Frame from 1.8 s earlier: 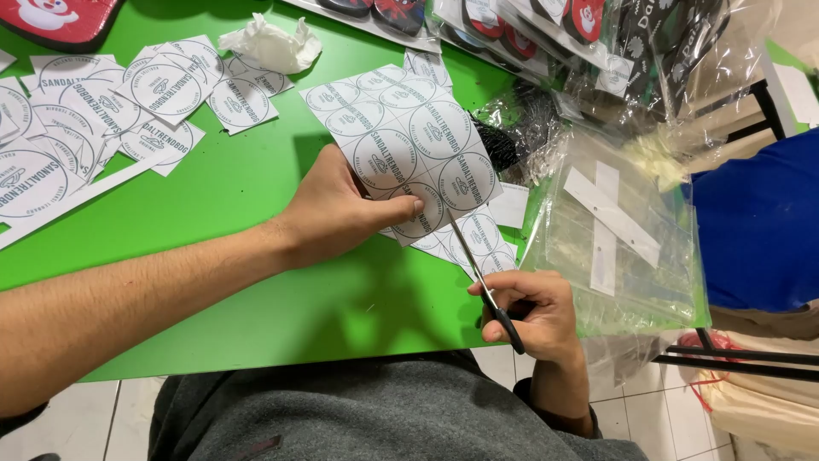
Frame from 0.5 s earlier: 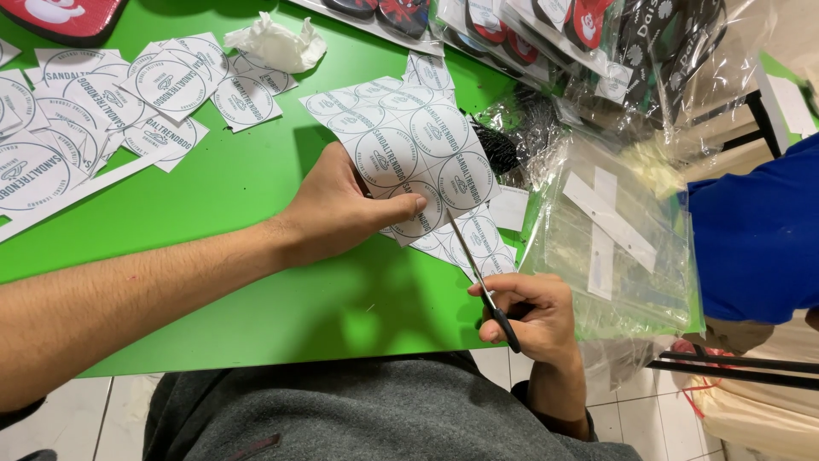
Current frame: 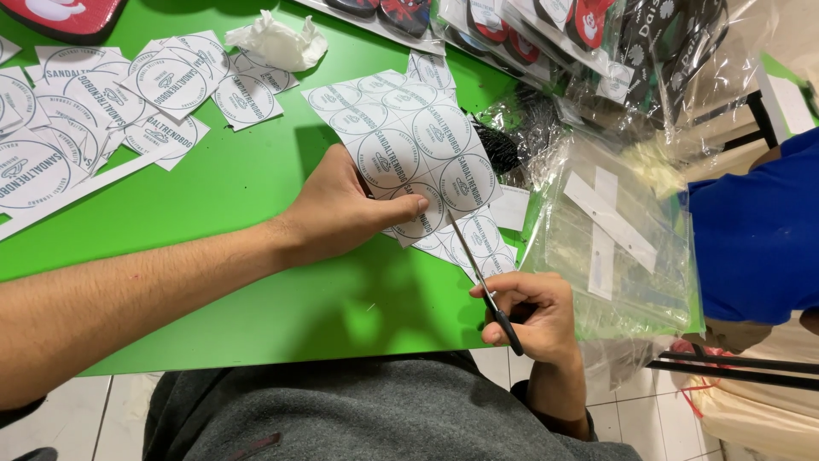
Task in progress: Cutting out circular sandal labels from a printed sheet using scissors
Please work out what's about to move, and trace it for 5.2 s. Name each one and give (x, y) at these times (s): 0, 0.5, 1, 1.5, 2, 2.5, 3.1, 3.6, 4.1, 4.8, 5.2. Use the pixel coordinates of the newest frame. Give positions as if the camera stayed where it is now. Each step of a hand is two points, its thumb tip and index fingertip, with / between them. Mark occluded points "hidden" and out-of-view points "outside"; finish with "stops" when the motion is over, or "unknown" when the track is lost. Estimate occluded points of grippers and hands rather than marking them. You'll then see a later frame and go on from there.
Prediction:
white sheet of printed circular labels: (409, 150) (411, 153) (414, 158) (411, 160) (415, 161) (416, 160) (419, 163) (422, 164) stops
left hand: (431, 196)/(435, 175) (433, 199)/(439, 178) (436, 203)/(444, 180) (436, 200)/(437, 179) (438, 207)/(444, 186) (439, 211)/(446, 189) (440, 214)/(448, 192) (443, 212)/(450, 189) (443, 216)/(449, 195) (446, 217)/(452, 196) (449, 220)/(452, 200)

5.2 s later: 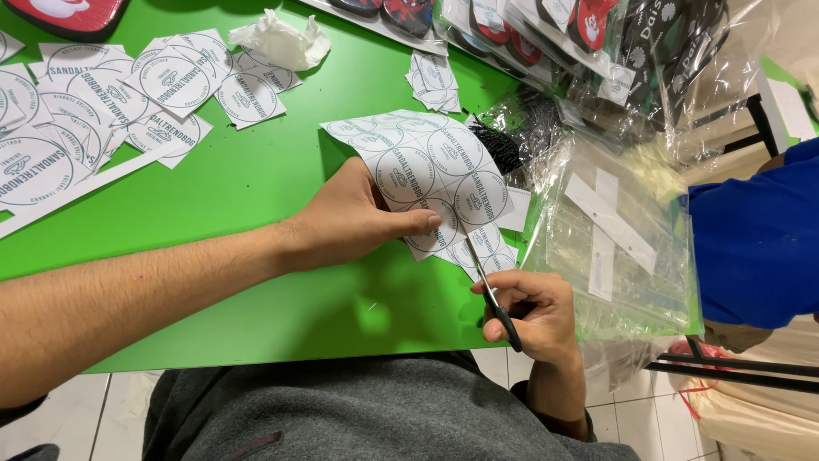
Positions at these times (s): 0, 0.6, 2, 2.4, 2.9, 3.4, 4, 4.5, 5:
white sheet of printed circular labels: (426, 170) (428, 170) (427, 174) (419, 157) (421, 161) (422, 165) (418, 156) (425, 167) (425, 162)
left hand: (452, 220)/(454, 200) (450, 223)/(456, 206) (449, 218)/(453, 207) (438, 206)/(443, 193) (436, 207)/(442, 194) (436, 208)/(444, 197) (438, 205)/(444, 187) (442, 219)/(451, 199) (442, 216)/(449, 196)

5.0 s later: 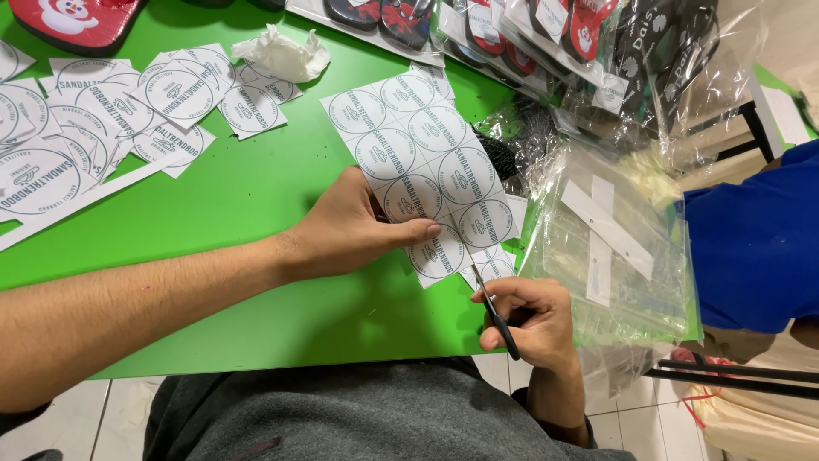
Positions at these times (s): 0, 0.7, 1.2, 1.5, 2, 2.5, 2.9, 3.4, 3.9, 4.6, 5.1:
white sheet of printed circular labels: (424, 170) (424, 157) (435, 182) (434, 184) (437, 190) (436, 186) (442, 200) (425, 186) stops
left hand: (440, 222)/(447, 203) (440, 229)/(451, 207) (444, 236)/(451, 220) (445, 238)/(452, 221) (449, 245)/(457, 220) (451, 249)/(458, 228) (450, 243)/(456, 225) (434, 219)/(436, 202) (434, 222)/(434, 201) (440, 227)/(443, 209) (441, 227)/(446, 203)

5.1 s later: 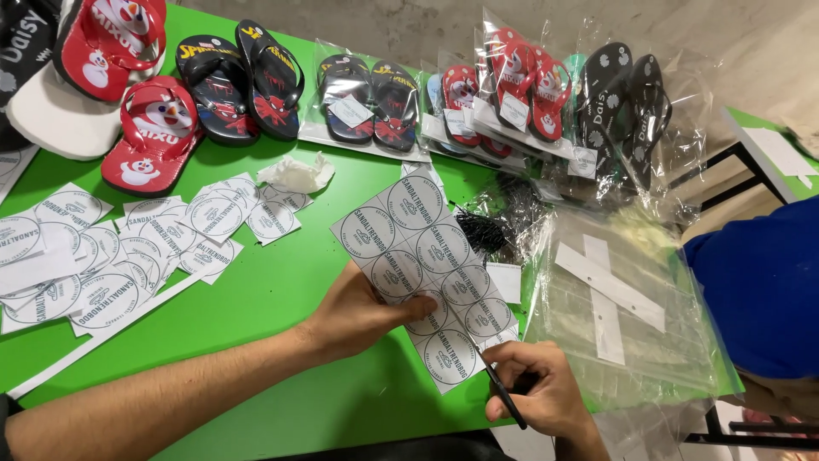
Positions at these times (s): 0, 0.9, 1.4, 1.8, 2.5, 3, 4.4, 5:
white sheet of printed circular labels: (422, 270) (428, 278) (428, 280) (429, 283) (432, 278) (430, 279) (437, 288) (435, 286)

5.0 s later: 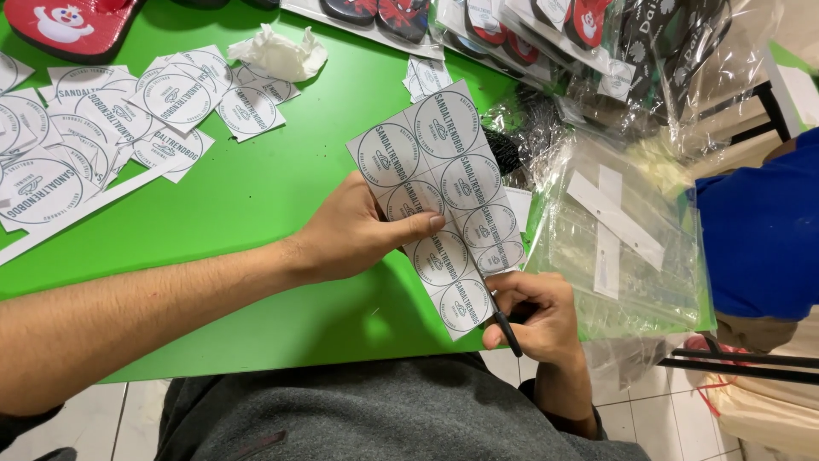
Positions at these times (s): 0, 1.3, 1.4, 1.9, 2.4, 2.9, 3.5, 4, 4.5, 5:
white sheet of printed circular labels: (443, 202) (446, 206) (447, 208) (446, 209) (448, 214) (448, 213) (449, 217) stops
left hand: (448, 217)/(454, 208) (441, 213)/(453, 193) (445, 216)/(456, 195) (448, 213)/(459, 195) (447, 222)/(459, 207) (448, 218)/(456, 207) (454, 224)/(459, 221) (454, 227)/(456, 229) (441, 212)/(448, 212) (446, 217)/(454, 209)

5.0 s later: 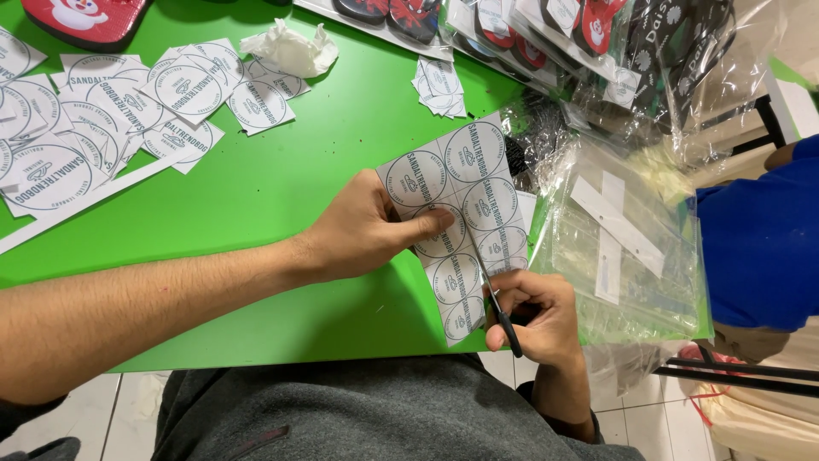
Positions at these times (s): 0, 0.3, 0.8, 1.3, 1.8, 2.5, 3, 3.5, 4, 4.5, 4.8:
left hand: (455, 217)/(463, 210) (456, 219)/(465, 211) (454, 216)/(464, 208) (455, 215)/(464, 212) (443, 213)/(450, 212) (452, 219)/(458, 216) (455, 220)/(459, 215) (454, 219)/(457, 217) (457, 224)/(460, 225) (449, 215)/(451, 217) (441, 217)/(443, 217)

